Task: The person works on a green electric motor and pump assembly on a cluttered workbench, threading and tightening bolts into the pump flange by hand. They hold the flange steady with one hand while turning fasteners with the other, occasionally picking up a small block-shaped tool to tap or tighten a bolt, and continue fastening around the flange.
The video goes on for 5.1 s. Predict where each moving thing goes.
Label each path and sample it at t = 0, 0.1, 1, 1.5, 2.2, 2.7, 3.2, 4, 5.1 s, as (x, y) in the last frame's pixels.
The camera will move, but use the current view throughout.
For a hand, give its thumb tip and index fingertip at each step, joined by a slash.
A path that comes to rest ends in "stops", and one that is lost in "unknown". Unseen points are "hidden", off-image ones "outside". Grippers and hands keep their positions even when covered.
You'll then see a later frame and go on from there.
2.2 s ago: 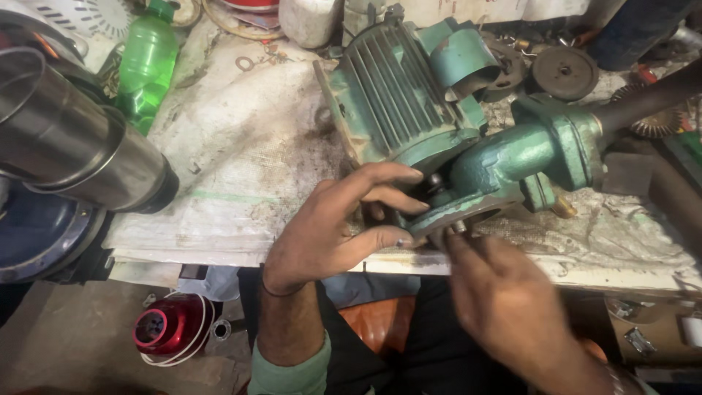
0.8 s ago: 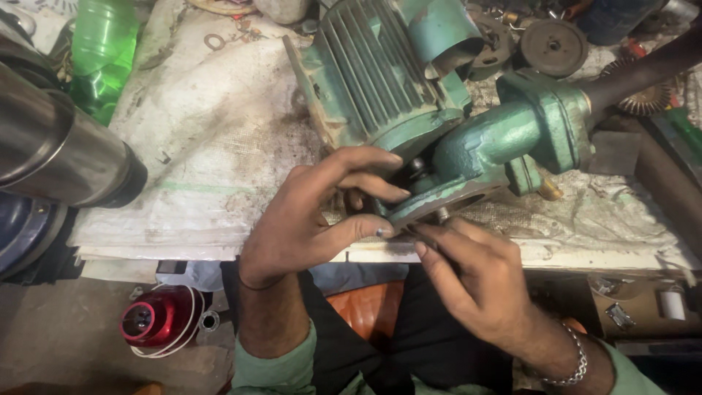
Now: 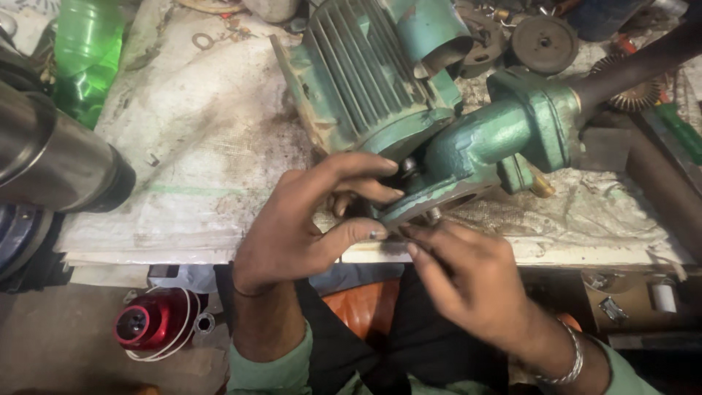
small silver metal bolt: (432, 216) (435, 217) (444, 219) (446, 221) (445, 216) (445, 220) (444, 219) (456, 225) (464, 231)
left hand: (382, 227)/(387, 171) (383, 230)/(391, 174) (390, 234)/(405, 179) (397, 237)/(409, 179) (396, 231)/(407, 171) (398, 234)/(406, 176) (394, 233)/(404, 176) (408, 248)/(418, 180) (413, 257)/(423, 186)
right hand: (417, 251)/(410, 229) (424, 250)/(421, 223) (439, 254)/(437, 224) (432, 257)/(426, 231) (437, 259)/(431, 226) (441, 262)/(439, 222) (434, 270)/(430, 231) (456, 272)/(453, 238) (471, 276)/(470, 241)

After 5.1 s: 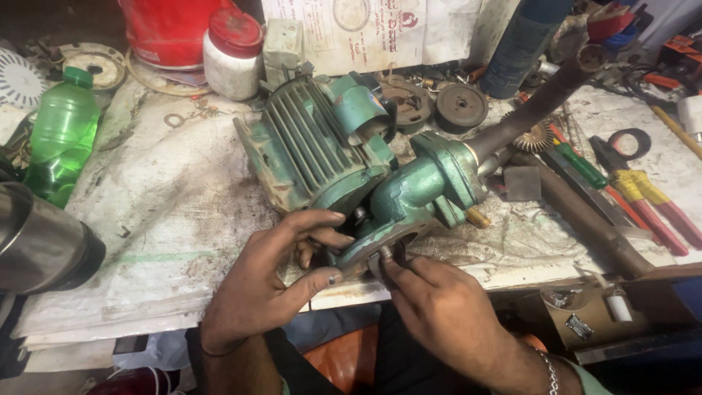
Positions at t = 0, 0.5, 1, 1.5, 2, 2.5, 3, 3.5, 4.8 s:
left hand: (335, 280)/(336, 214) (327, 274)/(326, 210) (327, 277)/(326, 208) (329, 282)/(332, 209) (333, 284)/(334, 213) (327, 281)/(328, 209) (325, 278)/(324, 207) (327, 282)/(328, 211) (329, 281)/(330, 210)

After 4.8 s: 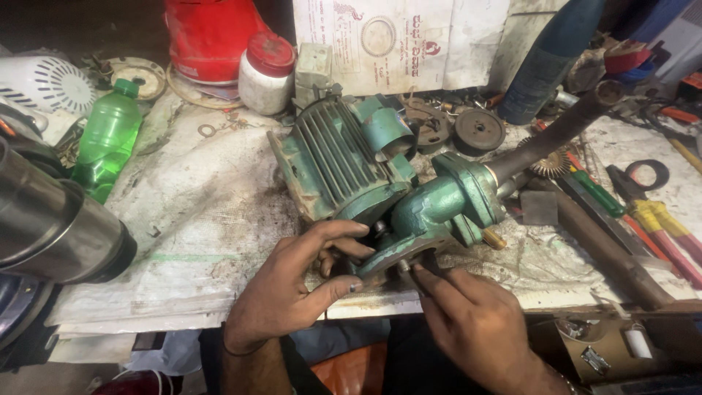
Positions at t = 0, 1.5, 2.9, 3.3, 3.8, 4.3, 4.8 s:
left hand: (357, 289)/(362, 226) (349, 290)/(354, 229) (359, 295)/(365, 232) (364, 301)/(367, 234) stops
right hand: (421, 300)/(415, 269) (419, 304)/(409, 273) (421, 307)/(412, 278) (426, 306)/(418, 277) (415, 306)/(407, 278) (418, 303)/(411, 278) (412, 308)/(404, 281)

